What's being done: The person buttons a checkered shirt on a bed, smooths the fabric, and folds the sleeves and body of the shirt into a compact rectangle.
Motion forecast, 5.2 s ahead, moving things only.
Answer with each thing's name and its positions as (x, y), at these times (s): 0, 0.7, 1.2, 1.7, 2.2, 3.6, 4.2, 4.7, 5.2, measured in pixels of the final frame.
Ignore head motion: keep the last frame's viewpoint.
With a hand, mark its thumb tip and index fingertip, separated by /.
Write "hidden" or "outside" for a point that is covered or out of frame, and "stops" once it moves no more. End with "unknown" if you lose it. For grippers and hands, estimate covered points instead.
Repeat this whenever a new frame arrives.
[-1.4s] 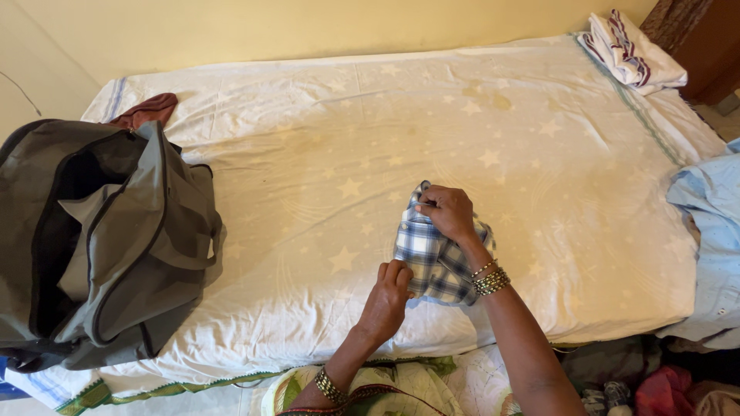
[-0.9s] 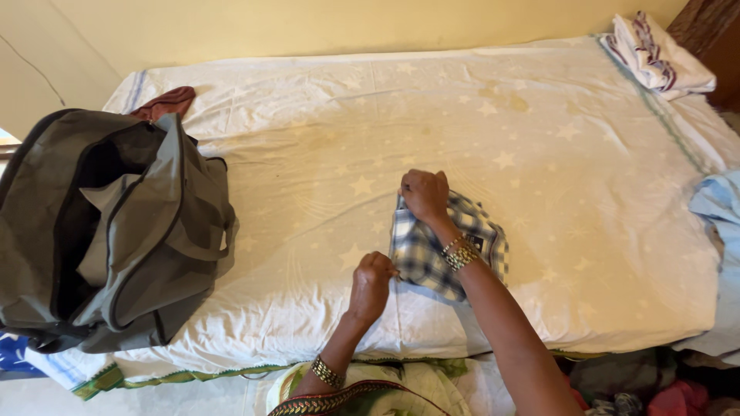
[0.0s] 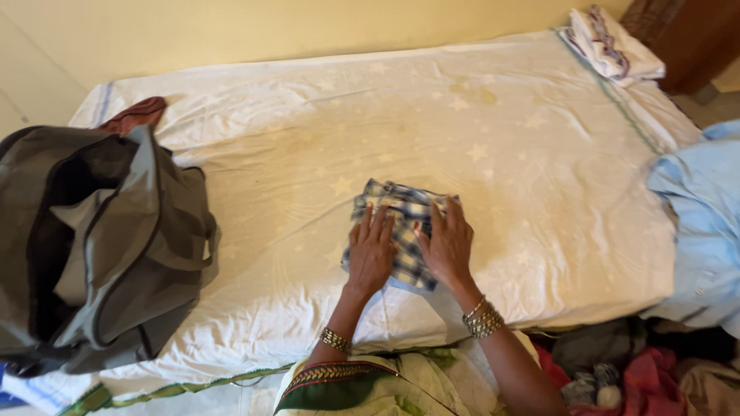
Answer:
left hand: (393, 244)/(386, 214) (371, 237)/(347, 223) (442, 260)/(442, 237) (420, 255)/(414, 255) (440, 264)/(429, 239) (432, 226)/(429, 206) (381, 271)/(370, 233) (351, 265)/(356, 253) (350, 275)/(357, 262)
right hand: (415, 225)/(433, 198) (455, 206)/(468, 197) (453, 239)/(449, 231) (439, 231)/(431, 227) (440, 209)/(436, 210) (451, 224)/(448, 223) (455, 218)/(462, 212) (433, 267)/(435, 261) (435, 272)/(430, 266)

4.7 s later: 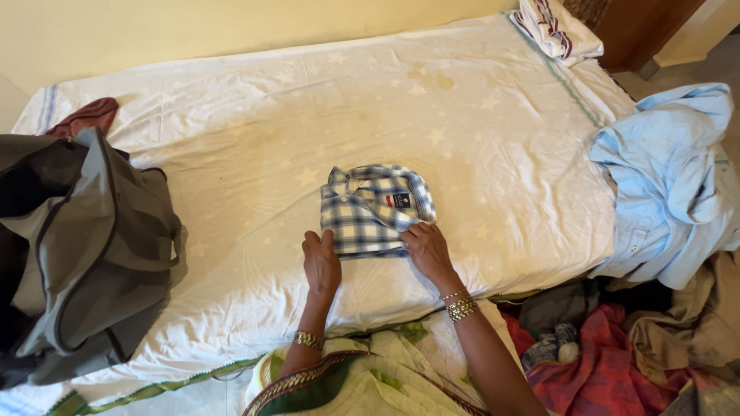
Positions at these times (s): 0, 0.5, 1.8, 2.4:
blue and white checkered shirt: (375, 211) (372, 222) (381, 229) (378, 231)
left hand: (325, 251)/(328, 239) (325, 261)/(330, 248) (359, 234)/(332, 210) (362, 237)/(349, 210)
right hand: (403, 246)/(404, 240) (404, 250)/(400, 245) (375, 191)/(371, 195) (385, 198)/(381, 197)

